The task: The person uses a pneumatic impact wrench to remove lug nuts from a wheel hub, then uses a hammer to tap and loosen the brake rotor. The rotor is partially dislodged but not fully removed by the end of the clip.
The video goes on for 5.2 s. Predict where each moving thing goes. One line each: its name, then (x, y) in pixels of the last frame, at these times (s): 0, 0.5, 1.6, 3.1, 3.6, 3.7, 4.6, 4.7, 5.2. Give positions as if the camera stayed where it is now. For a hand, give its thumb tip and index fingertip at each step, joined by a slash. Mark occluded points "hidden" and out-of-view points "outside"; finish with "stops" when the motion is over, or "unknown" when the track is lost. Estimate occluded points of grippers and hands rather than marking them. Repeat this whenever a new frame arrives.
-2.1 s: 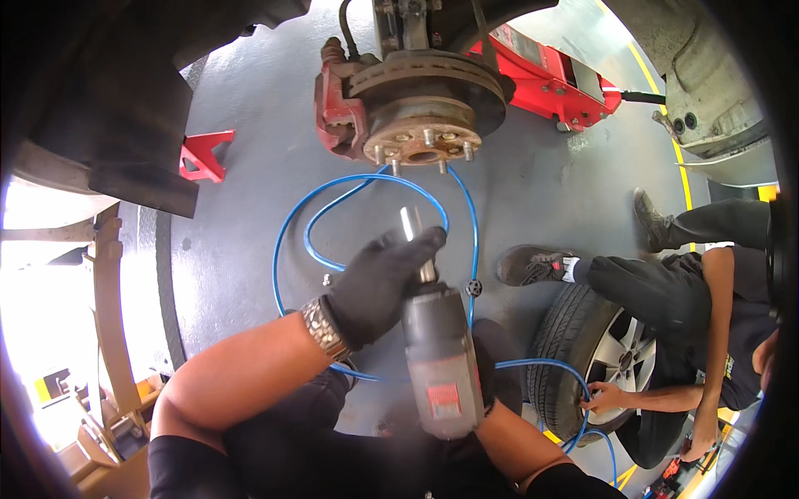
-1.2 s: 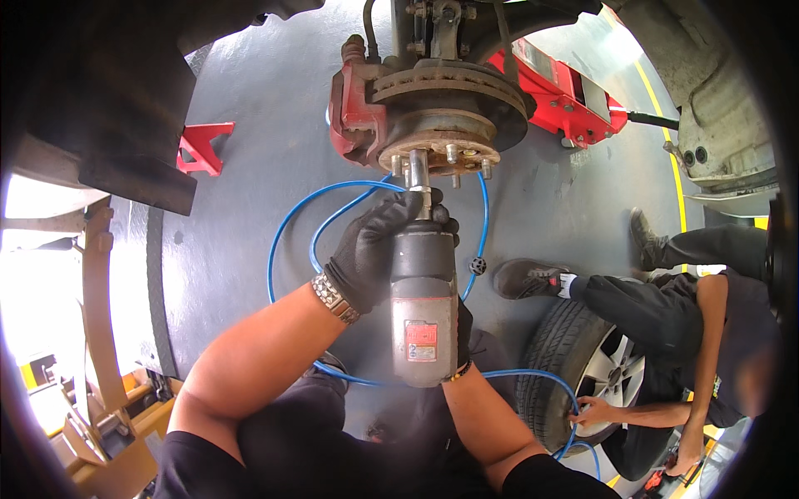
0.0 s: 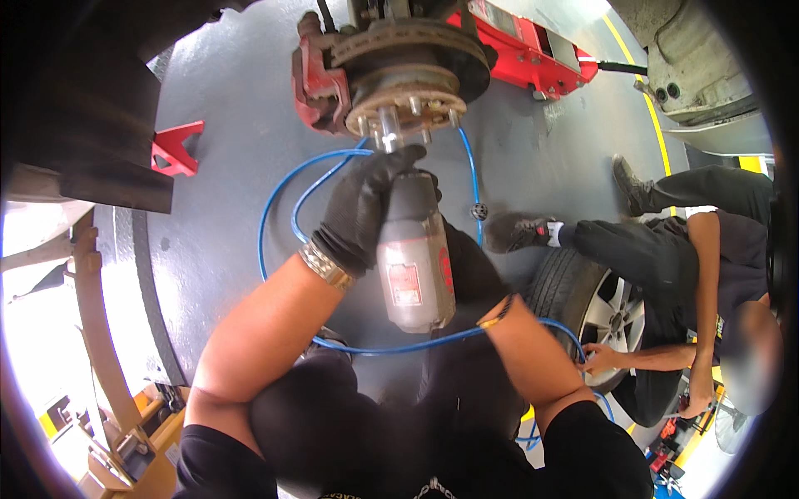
grey pneumatic impact wrench: (412, 243) (411, 258) (417, 276) (455, 251) (455, 250) (448, 252) (425, 312) (417, 315) (440, 261)
left hand: (415, 177)/(420, 156) (423, 200)/(415, 178) (395, 177)/(408, 158) (435, 150)/(449, 145) (461, 177)/(463, 161) (453, 178)/(459, 158) (368, 170)/(384, 176) (363, 187)/(369, 189) (424, 182)/(434, 181)
right hand: (412, 251)/(393, 236) (401, 250)/(388, 232) (413, 267)/(396, 267) (437, 273)/(437, 255) (436, 223)/(419, 212) (443, 224)/(426, 212) (437, 310)/(432, 293) (438, 309)/(435, 290) (432, 269)/(425, 259)

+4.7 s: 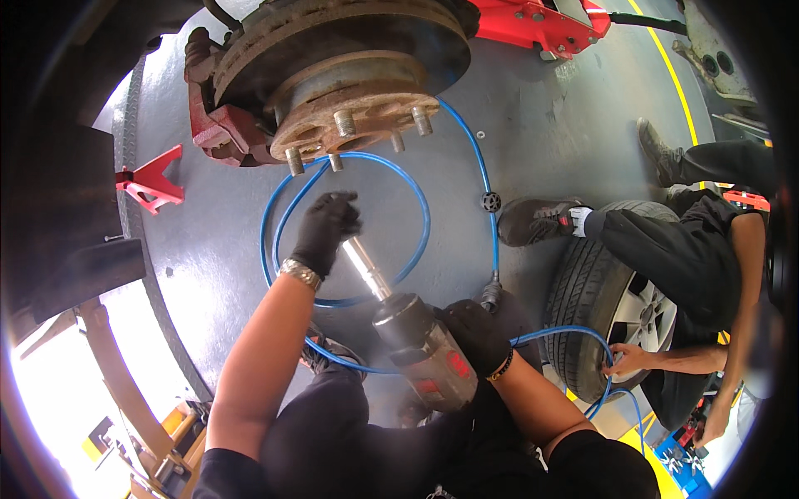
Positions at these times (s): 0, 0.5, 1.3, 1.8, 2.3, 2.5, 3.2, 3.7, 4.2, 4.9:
grey pneumatic impact wrench: (418, 343) (438, 286) (446, 264) (456, 285) (436, 310) (456, 299) (434, 258) (431, 267) (427, 310) (403, 276)
left hand: (345, 198)/(353, 199) (401, 201)/(419, 191) (446, 196)/(448, 168) (378, 185)/(422, 176) (318, 181)/(333, 183) (351, 196)/(357, 187) (390, 178)/(410, 171) (399, 180)/(414, 173) (378, 192)/(379, 174) (357, 187)/(379, 181)
right hand: (442, 334)/(437, 314) (432, 288)/(425, 274) (437, 252)/(430, 242) (450, 294)/(442, 274) (445, 303)/(442, 277) (454, 280)/(434, 286) (463, 226)/(430, 228) (459, 231)/(430, 234) (435, 292)/(420, 293) (422, 256)/(404, 256)

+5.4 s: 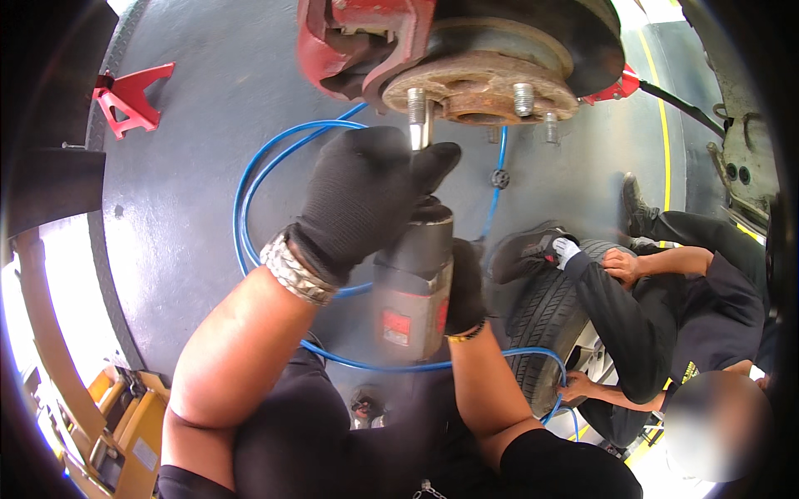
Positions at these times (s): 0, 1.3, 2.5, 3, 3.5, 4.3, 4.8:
grey pneumatic impact wrench: (415, 274) (434, 297) (468, 299) (447, 311) (430, 279) (416, 277) (416, 277)
left hand: (417, 183)/(440, 153) (396, 155)/(414, 158) (317, 253)/(324, 275) (334, 263)/(342, 278) (311, 243)/(305, 245) (472, 112)/(479, 135) (456, 111)/(456, 123)
right hand: (405, 266)/(407, 248) (433, 298)/(439, 260) (481, 287)/(454, 295) (469, 300)/(443, 300) (440, 303)/(435, 259) (540, 103)/(485, 122) (536, 103)/(483, 113)

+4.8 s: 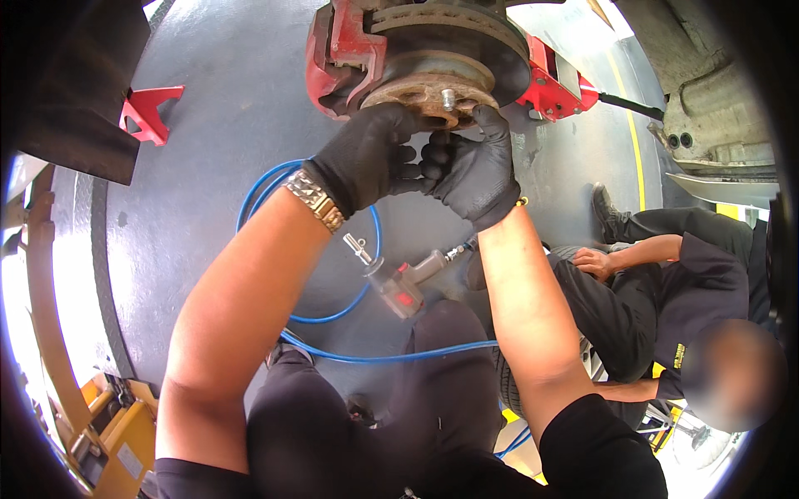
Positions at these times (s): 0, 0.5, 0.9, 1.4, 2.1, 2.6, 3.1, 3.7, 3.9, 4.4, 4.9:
left hand: (417, 121)/(419, 132) (404, 126)/(416, 140) (394, 65)/(406, 100) (373, 64)/(404, 119) (443, 155)/(452, 103) (498, 111)/(539, 51) (210, 368)/(203, 364) (243, 386)/(215, 394) (251, 385)/(217, 391) (253, 390)/(215, 393) (250, 392)/(217, 393)
right hand: (481, 111)/(441, 124) (477, 111)/(442, 124) (492, 82)/(448, 78) (507, 141)/(454, 129) (399, 218)/(390, 212) (389, 277)/(399, 255) (502, 144)/(541, 101) (466, 106)/(505, 48) (469, 98)/(506, 42) (464, 105)/(505, 45) (470, 64)/(489, 67)

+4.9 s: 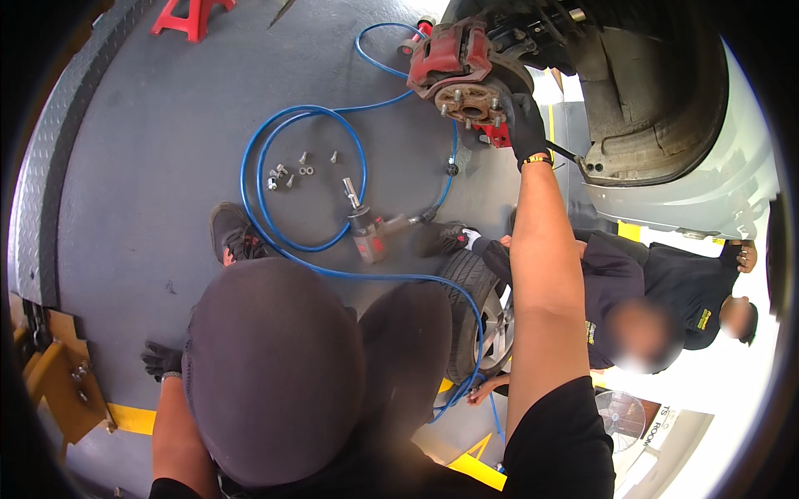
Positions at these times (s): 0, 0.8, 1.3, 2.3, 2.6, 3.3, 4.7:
left hand: (181, 346)/(145, 342) (195, 342)/(156, 331) (174, 344)/(151, 337) (169, 345)/(142, 344) (195, 338)/(146, 341) (141, 357)/(100, 359) (274, 177)/(284, 164)
right hand: (502, 97)/(506, 102) (532, 100)/(529, 106) (513, 99)/(497, 106) (493, 82)/(476, 91) (510, 102)/(489, 99) (500, 85)/(485, 81) (509, 98)/(496, 101)

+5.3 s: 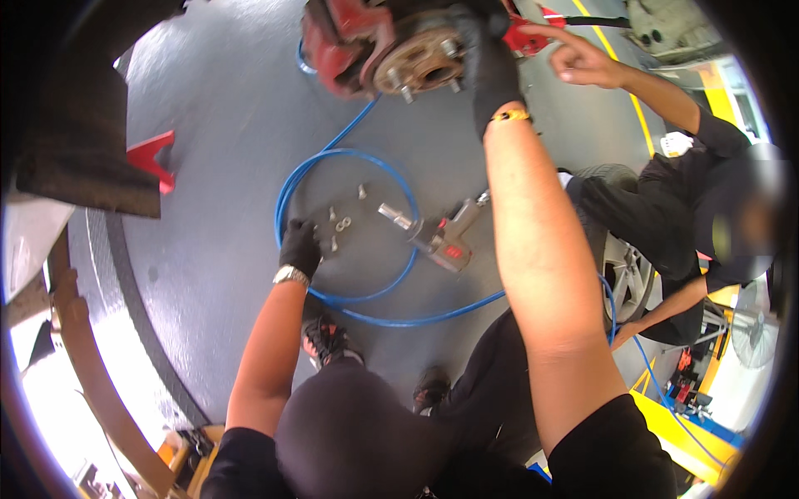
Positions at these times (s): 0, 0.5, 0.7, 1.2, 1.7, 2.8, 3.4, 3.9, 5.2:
grey pneumatic impact wrench: (442, 243) (442, 243) (442, 243) (445, 237) (449, 240) (439, 236) (444, 238) (441, 237) (489, 209)
left hand: (312, 240)/(312, 228) (311, 243)/(314, 222) (308, 246)/(310, 231) (286, 222)/(283, 221) (292, 242)/(282, 232) (395, 112)/(386, 45) (404, 89)/(403, 25) (400, 88)/(405, 41) (408, 96)/(374, 10)
right hand: (455, 13)/(448, 28) (506, 129)/(496, 118) (481, 207)/(483, 214) (436, 238)/(454, 221) (412, 255)/(424, 230) (419, 253)/(428, 216) (426, 255)/(435, 221) (432, 231)/(435, 205) (489, 33)/(505, 6)

